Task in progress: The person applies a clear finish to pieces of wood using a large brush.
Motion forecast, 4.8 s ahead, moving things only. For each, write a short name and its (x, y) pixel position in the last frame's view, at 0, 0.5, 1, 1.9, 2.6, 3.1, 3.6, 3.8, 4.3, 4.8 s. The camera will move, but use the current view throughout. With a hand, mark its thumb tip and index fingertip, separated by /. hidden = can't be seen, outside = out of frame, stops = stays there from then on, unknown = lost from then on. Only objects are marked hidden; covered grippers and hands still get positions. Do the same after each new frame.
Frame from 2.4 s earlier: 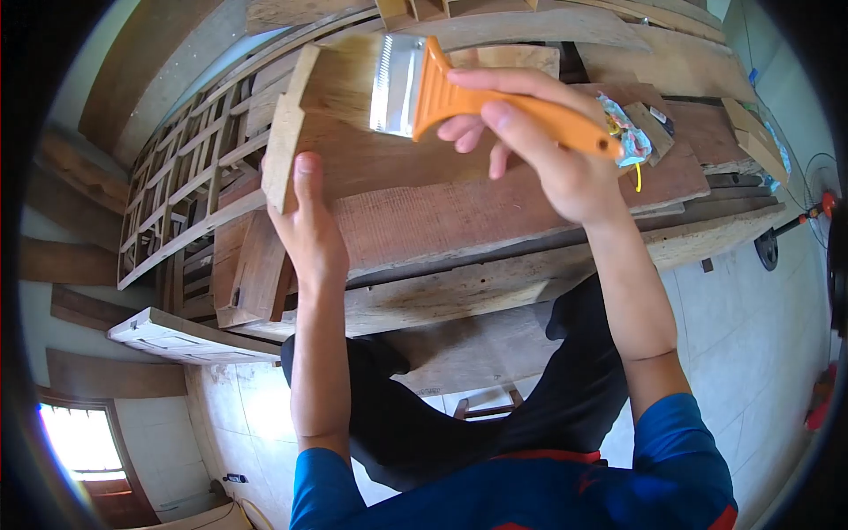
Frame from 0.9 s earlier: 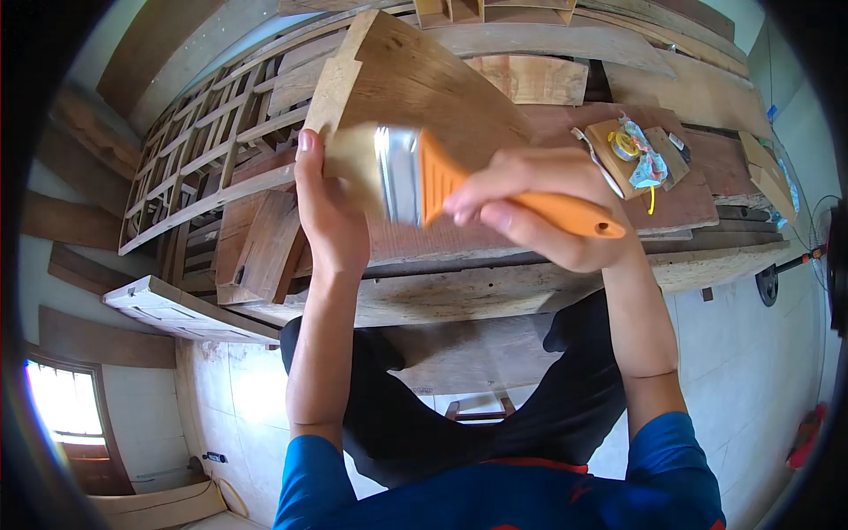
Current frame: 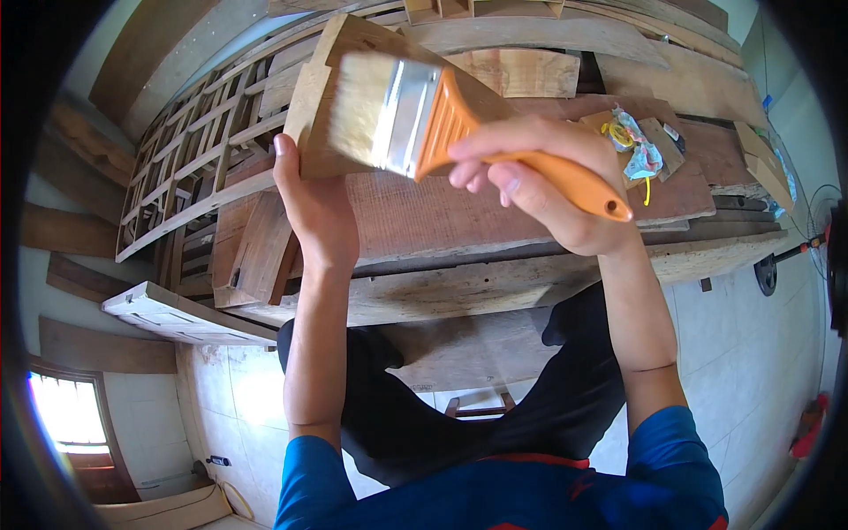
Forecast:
orange-handled paintbrush: (450, 129) (532, 131) (498, 114) (493, 123) (437, 132) (410, 175) (455, 104) (432, 163) (435, 146) (485, 119)
thick notched wooden plank: (391, 103) (406, 110) (402, 103) (382, 112) (389, 111) (393, 107) (387, 113) (390, 111) (378, 117) (383, 123)
left hand: (272, 141)/(319, 107) (328, 128)/(309, 116) (308, 140)/(305, 118) (314, 132)/(289, 127) (276, 155)/(301, 126) (268, 162)/(308, 123) (256, 169)/(299, 119) (256, 163)/(297, 121) (253, 157)/(280, 134) (250, 157)/(273, 138)
right hand: (502, 170)/(460, 148) (539, 125)/(531, 132) (525, 117)/(502, 118) (502, 130)/(490, 131) (469, 176)/(439, 153) (449, 219)/(420, 198) (485, 151)/(459, 128) (472, 188)/(441, 174) (457, 169)/(432, 160) (500, 121)/(483, 119)

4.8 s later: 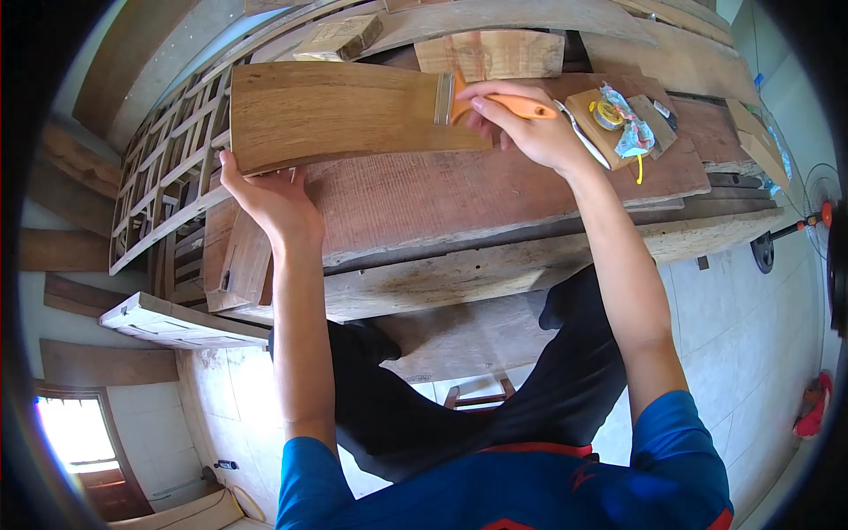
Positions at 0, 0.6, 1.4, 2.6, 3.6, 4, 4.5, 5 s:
orange-handled paintbrush: (464, 101) (493, 104) (500, 128) (522, 85) (533, 100) (516, 68) (508, 73) (513, 89)
thick notched wooden plank: (358, 113) (363, 114) (361, 111) (387, 96) (388, 94) (382, 92) (372, 99) (369, 100)
left hand: (223, 159)/(248, 137) (223, 158)/(247, 137) (223, 161)/(255, 133) (249, 153)/(281, 106) (247, 154)/(278, 109) (258, 164)/(284, 119) (250, 164)/(280, 119) (247, 164)/(279, 117)
right hand: (480, 102)/(462, 101) (501, 105)/(491, 108) (503, 108)/(499, 124) (529, 69)/(519, 85) (536, 83)/(527, 99) (563, 44)/(530, 67) (543, 59)/(513, 65) (535, 66)/(517, 79)

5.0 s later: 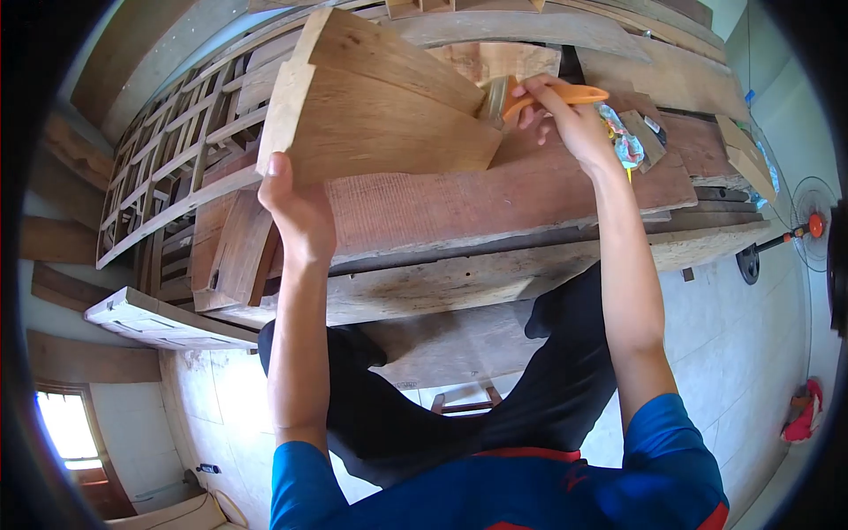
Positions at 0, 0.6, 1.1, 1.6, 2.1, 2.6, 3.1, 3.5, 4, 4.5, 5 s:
orange-handled paintbrush: (514, 101) (496, 83) (508, 100) (539, 91) (542, 90) (559, 113) (508, 87) (515, 105) (548, 69) (520, 111) (527, 72)
thick notched wooden plank: (378, 103) (371, 126) (376, 105) (386, 113) (387, 106) (400, 114) (379, 96) (368, 100) (396, 109) (411, 104) (396, 117)
left hand: (255, 156)/(286, 113) (290, 171)/(310, 107) (255, 156)/(282, 116) (273, 191)/(301, 120) (280, 162)/(296, 108) (287, 178)/(303, 108) (255, 135)/(273, 102) (260, 133)/(270, 98) (324, 157)/(312, 96) (338, 164)/(311, 95) (338, 182)/(319, 111)
right hand: (536, 80)/(518, 92) (559, 122)/(507, 90) (524, 97)/(509, 102) (571, 62)/(542, 72) (584, 65)/(550, 73) (564, 83)/(556, 100) (549, 74)/(512, 76) (518, 97)/(513, 104) (603, 81)/(556, 54) (522, 98)/(515, 104) (570, 92)/(530, 63)

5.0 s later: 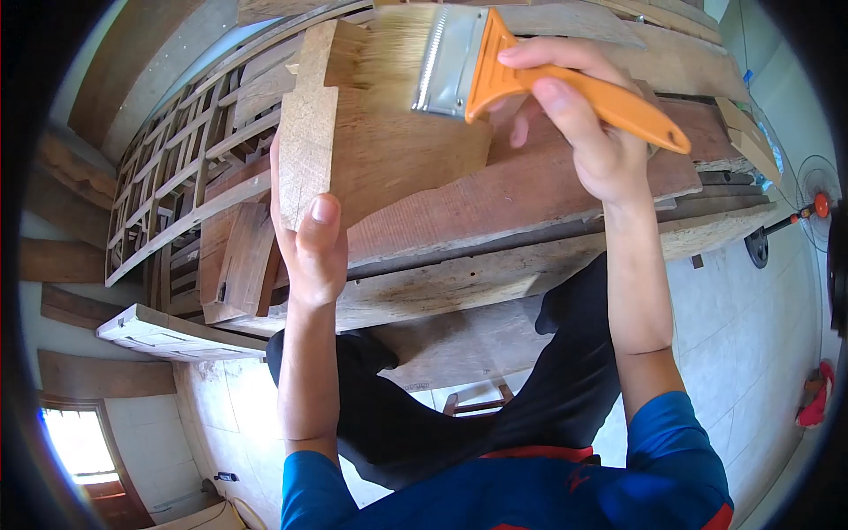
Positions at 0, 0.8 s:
orange-handled paintbrush: (501, 69) (465, 230)
thick notched wooden plank: (378, 126) (353, 145)
left hand: (321, 197)/(305, 124) (318, 224)/(303, 104)
right hand: (547, 85)/(503, 59) (531, 250)/(486, 252)

